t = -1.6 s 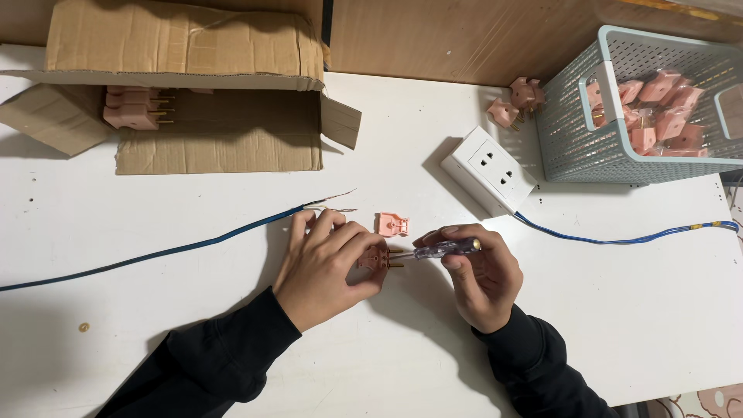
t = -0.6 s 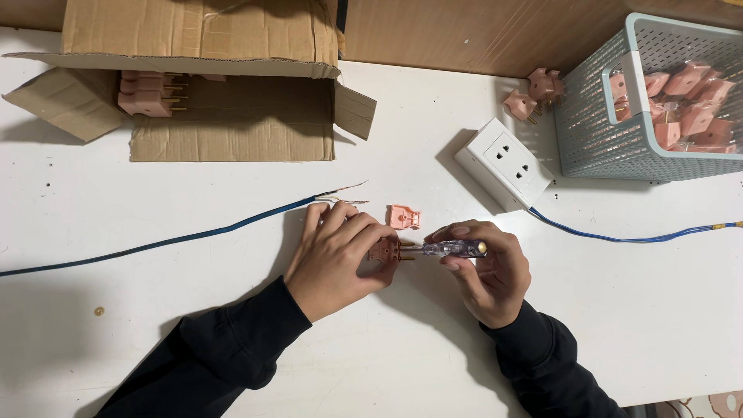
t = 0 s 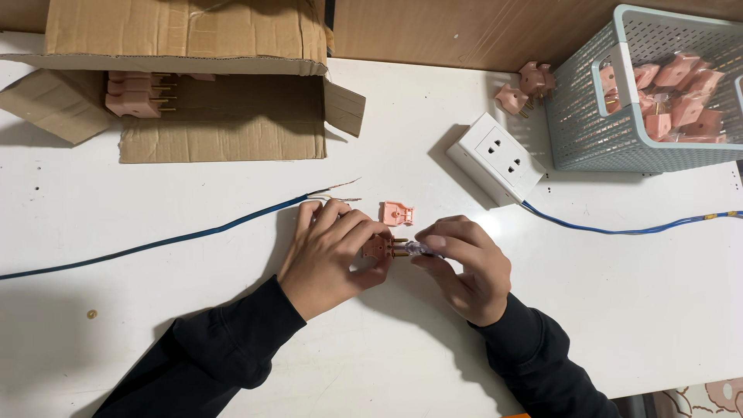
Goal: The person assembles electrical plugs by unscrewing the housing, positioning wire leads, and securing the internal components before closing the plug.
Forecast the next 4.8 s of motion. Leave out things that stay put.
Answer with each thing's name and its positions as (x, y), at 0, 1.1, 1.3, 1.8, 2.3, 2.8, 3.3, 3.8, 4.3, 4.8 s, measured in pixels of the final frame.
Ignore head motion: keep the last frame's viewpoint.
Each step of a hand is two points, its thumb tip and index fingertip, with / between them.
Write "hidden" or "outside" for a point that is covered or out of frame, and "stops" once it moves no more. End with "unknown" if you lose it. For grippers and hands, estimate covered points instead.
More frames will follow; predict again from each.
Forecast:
clear-handled tester screwdriver: (418, 248) (411, 245) (414, 242) (412, 243) (417, 246) (441, 172) (411, 177) (420, 184) stops
pink two-pin plug: (377, 247) (377, 247) (377, 248) (378, 247) (379, 246) (375, 240) (379, 260) (386, 258) (384, 257) (378, 267)
pink plug cover half: (396, 214) (396, 214) (396, 214) (396, 214) (396, 214) (396, 214) (396, 214) (385, 231) (370, 250) (373, 264)
left hand: (389, 263)/(383, 234) (392, 260)/(381, 235) (393, 259)/(382, 236) (390, 258)/(383, 236) (388, 260)/(381, 237) (376, 259)/(368, 224) (376, 269)/(371, 250) (387, 268)/(367, 241) (353, 242)/(361, 266) (357, 236)/(369, 247)
right hand: (424, 259)/(433, 235) (423, 252)/(413, 230) (425, 257)/(419, 225) (417, 244)/(417, 229) (423, 249)/(419, 237) (458, 192)/(462, 184) (409, 222)/(404, 190) (397, 240)/(388, 223) (380, 265)/(379, 251) (383, 276)/(380, 256)

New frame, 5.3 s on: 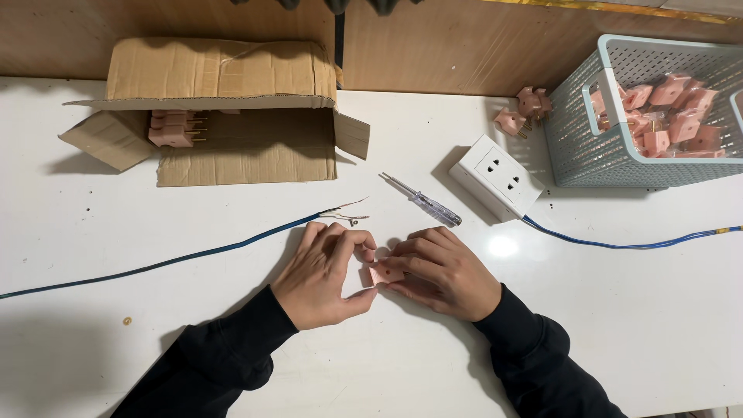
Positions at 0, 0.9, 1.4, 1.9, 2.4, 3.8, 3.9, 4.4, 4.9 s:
pink two-pin plug: (383, 274) (387, 274) (399, 254) (395, 257) (397, 277) (390, 288) (388, 285) (313, 206) (322, 198)
pink plug cover half: (384, 272) (387, 270) (398, 250) (393, 254) (395, 274) (389, 286) (387, 282) hidden hidden
left hand: (371, 287)/(371, 255) (379, 277)/(372, 265) (348, 231)/(342, 229) (360, 222)/(354, 222) (390, 249)/(380, 245) (385, 283)/(384, 274) (390, 289)/(384, 269) (313, 212)/(307, 201) (320, 212)/(319, 197)
right hand: (388, 283)/(384, 266) (394, 278)/(389, 261) (408, 256)/(404, 240) (404, 260)/(403, 245) (419, 273)/(406, 261) (404, 281)/(400, 271) (410, 283)/(399, 266) (364, 229)/(362, 224) (376, 226)/(366, 224)

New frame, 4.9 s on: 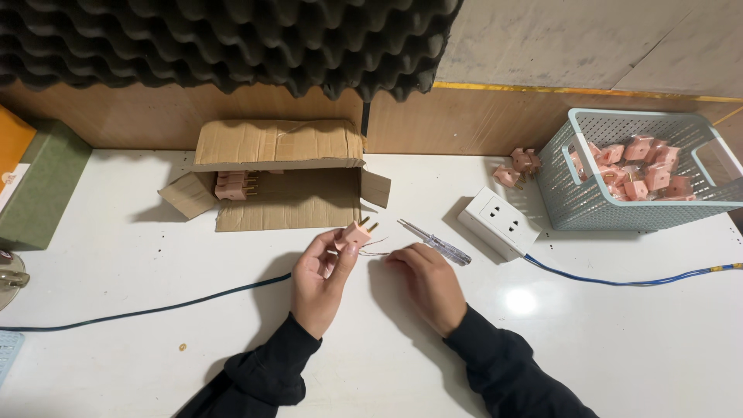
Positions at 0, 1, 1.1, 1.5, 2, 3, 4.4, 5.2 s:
clear-handled tester screwdriver: (435, 243) (435, 243) (435, 243) (435, 243) (446, 248) (415, 278) (413, 279) hidden
pink two-pin plug: (354, 237) (389, 259) (389, 259) (391, 259) (371, 246) (373, 250) (380, 266) (394, 289)
left hand: (353, 247)/(351, 236) (389, 275)/(391, 263) (389, 277)/(389, 267) (385, 273)/(389, 260) (367, 259)/(371, 247) (370, 261)/(370, 252) (371, 276)/(368, 276) (379, 296)/(380, 300)
right hand: (397, 263)/(388, 262) (401, 262)/(397, 262) (401, 261)/(399, 262) (406, 264)/(429, 249) (446, 257)/(450, 249) (433, 288)/(426, 282) (423, 284)/(414, 279) (428, 283)/(411, 289)

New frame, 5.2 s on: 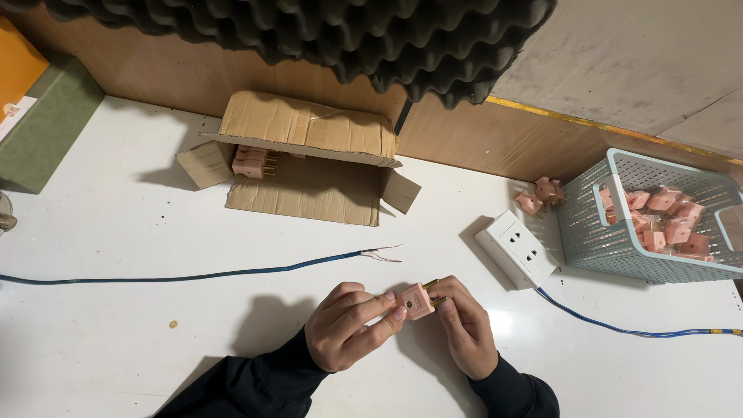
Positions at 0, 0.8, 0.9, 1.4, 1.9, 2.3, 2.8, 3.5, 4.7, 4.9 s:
clear-handled tester screwdriver: hidden (439, 303) (441, 304) (436, 303) (430, 308) (434, 318) (445, 306) (441, 271) stops
pink two-pin plug: (414, 302) (418, 300) (416, 298) (413, 295) (411, 293) (416, 305) (412, 296) (420, 307) (283, 156) (281, 153)
left hand: (395, 306)/(399, 311) (395, 308)/(398, 310) (394, 305)/(397, 308) (392, 298)/(396, 305) (390, 292)/(389, 302) (396, 311)/(394, 314) (392, 296)/(395, 297) (399, 291)/(405, 296) (346, 242)/(317, 206) (346, 243)/(316, 205)
right hand: (444, 299)/(423, 301) (443, 306)/(426, 300) (424, 310)/(435, 302) (430, 308)/(428, 303) (429, 317)/(428, 311) (436, 321)/(429, 329) (443, 314)/(436, 315) (422, 294)/(418, 264) (302, 163)/(318, 153) (302, 157)/(320, 150)

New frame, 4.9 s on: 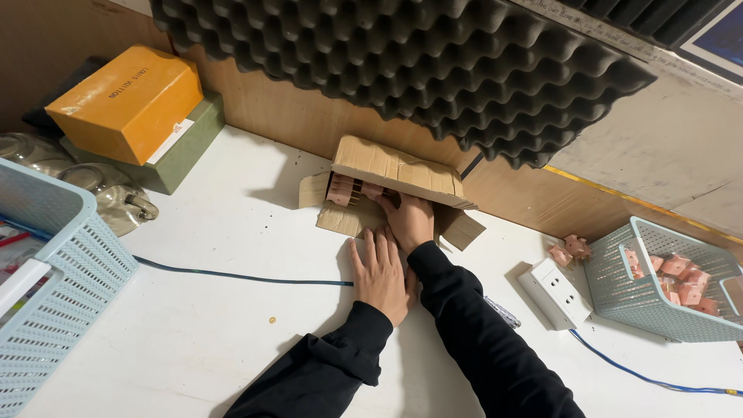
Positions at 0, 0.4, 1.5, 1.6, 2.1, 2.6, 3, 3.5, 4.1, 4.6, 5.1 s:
clear-handled tester screwdriver: (499, 310) (499, 310) (499, 310) (499, 310) (499, 310) (499, 310) (499, 310) (499, 310) (501, 302) (569, 312) (535, 330)
pink two-pin plug: (373, 190) (374, 190) (435, 199) stops
pink two-pin plug: (561, 254) (561, 254) (552, 257) (549, 258) (612, 271) (505, 318) (504, 318) (499, 314) (488, 312) (481, 339) (481, 340)
left hand: (413, 273)/(390, 237) (412, 275)/(391, 243) (459, 283)/(455, 268) (458, 284)/(455, 268) (468, 297)/(474, 280) (495, 331)/(493, 307) (496, 332)/(493, 305) (499, 332)/(488, 319) (485, 318)/(480, 299) (487, 359)/(481, 323) (483, 354)/(468, 345)
right hand: (380, 196)/(392, 191) (380, 195)/(392, 191) (542, 265)/(544, 259) (544, 266)/(542, 259) (589, 273)/(600, 251) (511, 332)/(512, 315) (511, 328)/(510, 307) (506, 324)/(493, 304) (507, 313)/(513, 308) (570, 312)/(560, 296) (538, 337)/(535, 324)

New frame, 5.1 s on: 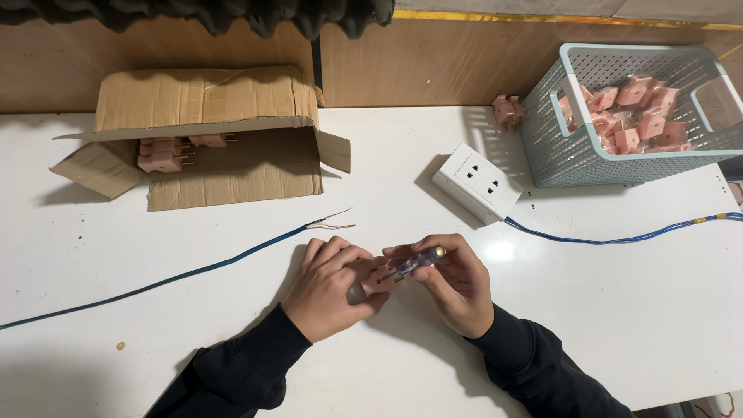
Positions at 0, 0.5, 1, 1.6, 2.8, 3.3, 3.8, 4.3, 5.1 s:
clear-handled tester screwdriver: (416, 262) (412, 264) (403, 270) (396, 271) (402, 266) (403, 266) (399, 267) (398, 273) (426, 240)
pink two-pin plug: (377, 280) (378, 279) (378, 277) (377, 279) (379, 278) (378, 278) (373, 280) (374, 279) (370, 259)
left hand: (384, 292)/(366, 288) (386, 291)/(381, 270) (386, 293)/(382, 275) (386, 292)/(389, 272) (387, 293)/(386, 275) (386, 292)/(391, 262) (387, 293)/(389, 262) (387, 294)/(395, 258) (383, 274)/(384, 237)
right hand: (420, 270)/(418, 252) (412, 269)/(404, 232) (398, 276)/(397, 247) (398, 265)/(382, 247) (410, 269)/(396, 242) (407, 272)/(397, 247) (407, 271)/(396, 244) (400, 283)/(392, 258) (449, 244)/(456, 222)

